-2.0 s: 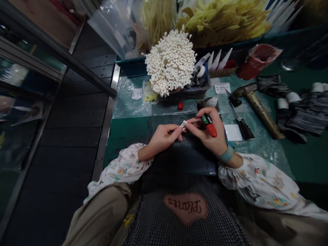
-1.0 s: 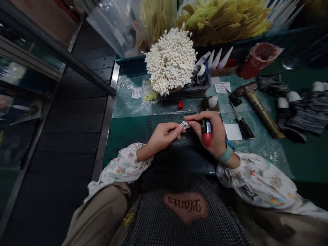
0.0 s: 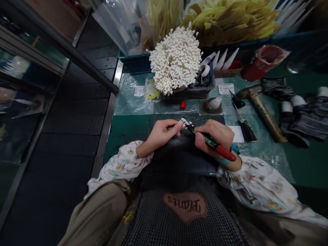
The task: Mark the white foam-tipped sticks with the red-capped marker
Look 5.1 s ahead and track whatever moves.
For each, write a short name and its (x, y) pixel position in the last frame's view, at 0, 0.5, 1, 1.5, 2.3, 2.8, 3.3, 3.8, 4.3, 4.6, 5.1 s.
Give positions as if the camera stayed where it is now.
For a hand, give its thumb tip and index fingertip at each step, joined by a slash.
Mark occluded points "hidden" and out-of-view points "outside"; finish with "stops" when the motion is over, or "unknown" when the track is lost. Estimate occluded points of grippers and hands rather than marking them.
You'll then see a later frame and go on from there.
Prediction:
black marker with red end: (211, 143) (220, 134) (220, 136) (219, 141) (218, 145) (220, 144) (236, 123) (210, 126) (216, 120) (217, 118) (212, 119)
small bunch of white foam-tipped sticks: hidden hidden hidden hidden (142, 56) (125, 42) (176, 125) (179, 132) (185, 124) (185, 124) (184, 122)
left hand: (184, 124)/(184, 130) (180, 125)/(182, 117) (175, 116)/(175, 114) (161, 59)/(159, 58) (145, 51)/(146, 53) (107, 21)/(117, 32) (191, 116)/(190, 123) (192, 125)/(188, 133) (191, 125)/(189, 135) (190, 124)/(188, 134) (189, 123)/(187, 133)
right hand: (195, 133)/(194, 136) (205, 127)/(203, 121) (207, 128)/(204, 123) (207, 132)/(203, 130) (203, 136)/(201, 133) (205, 136)/(202, 132) (216, 121)/(220, 109) (196, 123)/(191, 116) (194, 120)/(202, 111) (193, 119)/(203, 110) (191, 121)/(201, 111)

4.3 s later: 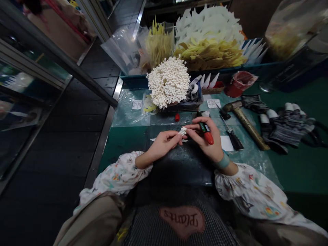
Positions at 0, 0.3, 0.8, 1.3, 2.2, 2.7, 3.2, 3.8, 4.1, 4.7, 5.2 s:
black marker with red end: (206, 131) (206, 129) (202, 130) (204, 129) (204, 128) (206, 127) (205, 128) (201, 131) (212, 131) (203, 145) (208, 132)
left hand: (184, 135)/(183, 144) (184, 135)/(183, 144) (183, 133)/(182, 143) (184, 134)/(184, 139) (184, 134)/(183, 139) (185, 135)/(183, 143) (186, 136)/(182, 145) (184, 134)/(182, 141) (179, 130)/(178, 136) stops
right hand: (187, 131)/(193, 123) (186, 130)/(195, 122) (184, 132)/(193, 123) (185, 132)/(193, 123) (185, 132)/(194, 123) (185, 131)/(196, 124) (185, 132)/(192, 123) (184, 131)/(191, 130) (199, 128)/(196, 120) (188, 140)/(187, 137) (195, 130)/(195, 120)

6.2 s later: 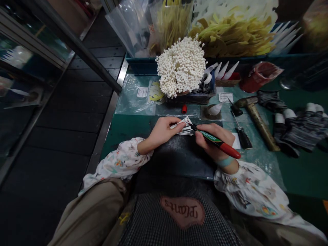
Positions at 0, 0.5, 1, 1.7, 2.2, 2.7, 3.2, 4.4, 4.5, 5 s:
black marker with red end: (215, 141) (226, 137) (211, 125) (214, 124) (213, 129) (214, 126) (212, 128) (219, 142) (223, 136) (224, 138)
left hand: (186, 124)/(186, 127) (186, 124)/(185, 127) (188, 127)/(187, 133) (187, 123)/(192, 129) (189, 127)/(192, 137) (188, 130)/(190, 138) (189, 129)/(188, 133) (186, 124)/(184, 127) (185, 126)/(184, 125) (178, 119)/(178, 117)
right hand: (195, 133)/(195, 131) (204, 129)/(204, 126) (192, 125)/(199, 119) (196, 124)/(202, 120) (191, 126)/(201, 122) (191, 126)/(202, 121) (191, 127)/(202, 122) (202, 132)/(200, 127) (205, 129)/(204, 123) (206, 128)/(204, 122)

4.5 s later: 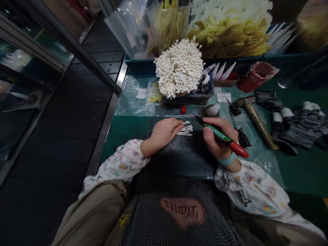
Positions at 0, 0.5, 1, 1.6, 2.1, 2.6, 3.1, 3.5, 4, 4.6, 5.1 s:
black marker with red end: (221, 136) (223, 138) (216, 141) (217, 144) (218, 145) (222, 127) (207, 131) (211, 124) (213, 123) (212, 124) (210, 124)
small bunch of white foam-tipped sticks: hidden hidden hidden (154, 65) (137, 50) (179, 116) (181, 123) (184, 126) (184, 126) stops
left hand: (184, 127)/(183, 125) (177, 119)/(177, 117) (163, 69)/(161, 63) (159, 58)/(157, 65) (124, 27)/(133, 43) (186, 115)/(188, 122) (188, 123)/(189, 130) (190, 128)/(185, 137) (188, 127)/(187, 136) (190, 126)/(186, 134) (190, 123)/(184, 135)
right hand: (204, 129)/(203, 123) (205, 128)/(202, 123) (202, 132)/(198, 129) (200, 135)/(196, 132) (203, 134)/(198, 130) (208, 123)/(207, 115) (195, 127)/(193, 120) (193, 123)/(200, 119) (192, 123)/(202, 117) (192, 123)/(201, 118) (190, 125)/(200, 117)

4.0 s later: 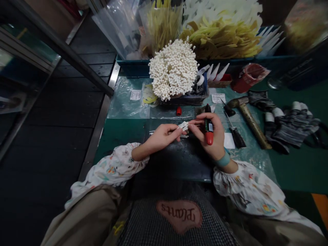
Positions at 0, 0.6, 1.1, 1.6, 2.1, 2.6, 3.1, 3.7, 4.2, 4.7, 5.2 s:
black marker with red end: (209, 126) (208, 126) (206, 127) (210, 126) (206, 127) (208, 128) (209, 126) (208, 127) (214, 125) (215, 139) (217, 155)
small bunch of white foam-tipped sticks: (179, 128) (178, 127) (179, 126) (179, 128) (179, 128) (180, 128) (180, 129) (180, 129) (181, 129) (181, 145) (182, 145)
left hand: (184, 130)/(183, 139) (185, 129)/(182, 137) (185, 126)/(180, 138) (182, 129)/(181, 135) (184, 129)/(182, 138) (185, 130)/(183, 139) (187, 130)/(184, 140) (187, 130)/(183, 139) (183, 130)/(182, 137) (178, 140)/(180, 141) (181, 143)/(177, 145)
right hand: (188, 126)/(197, 119) (188, 125)/(197, 120) (186, 127)/(196, 119) (188, 126)/(198, 118) (186, 127)/(197, 120) (186, 127)/(198, 119) (188, 127)/(201, 121) (187, 127)/(199, 122) (198, 122)/(203, 118) unknown

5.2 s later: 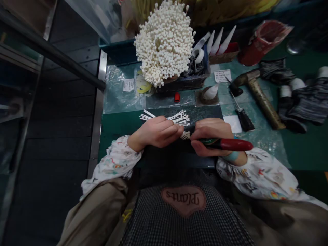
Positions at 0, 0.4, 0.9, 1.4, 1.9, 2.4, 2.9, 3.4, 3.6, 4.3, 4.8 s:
black marker with red end: (219, 143) (229, 131) (230, 125) (229, 125) (229, 124) (234, 118) (233, 120) (227, 122) (228, 120) (248, 124) (253, 119)
small bunch of white foam-tipped sticks: (182, 135) (182, 138) (182, 141) (183, 142) (182, 142) (182, 146) (182, 148) (182, 148) (183, 148) (181, 130) (172, 118)
left hand: (180, 133)/(177, 134) (177, 133)/(180, 135) (173, 136)/(185, 139) (174, 135)/(183, 139) (173, 135)/(183, 139) (173, 139)/(183, 143) (172, 143)/(183, 147) (173, 142)/(185, 147) (173, 141)/(183, 147) (175, 128)/(184, 123) (178, 120)/(179, 111)
right hand: (189, 143)/(195, 147) (196, 132)/(199, 139) (198, 129)/(201, 136) (198, 126)/(202, 135) (197, 128)/(201, 136) (207, 119)/(204, 130) (203, 122)/(204, 134) (198, 127)/(202, 135) (201, 124)/(202, 133) (216, 122)/(207, 129) (224, 114)/(213, 121)

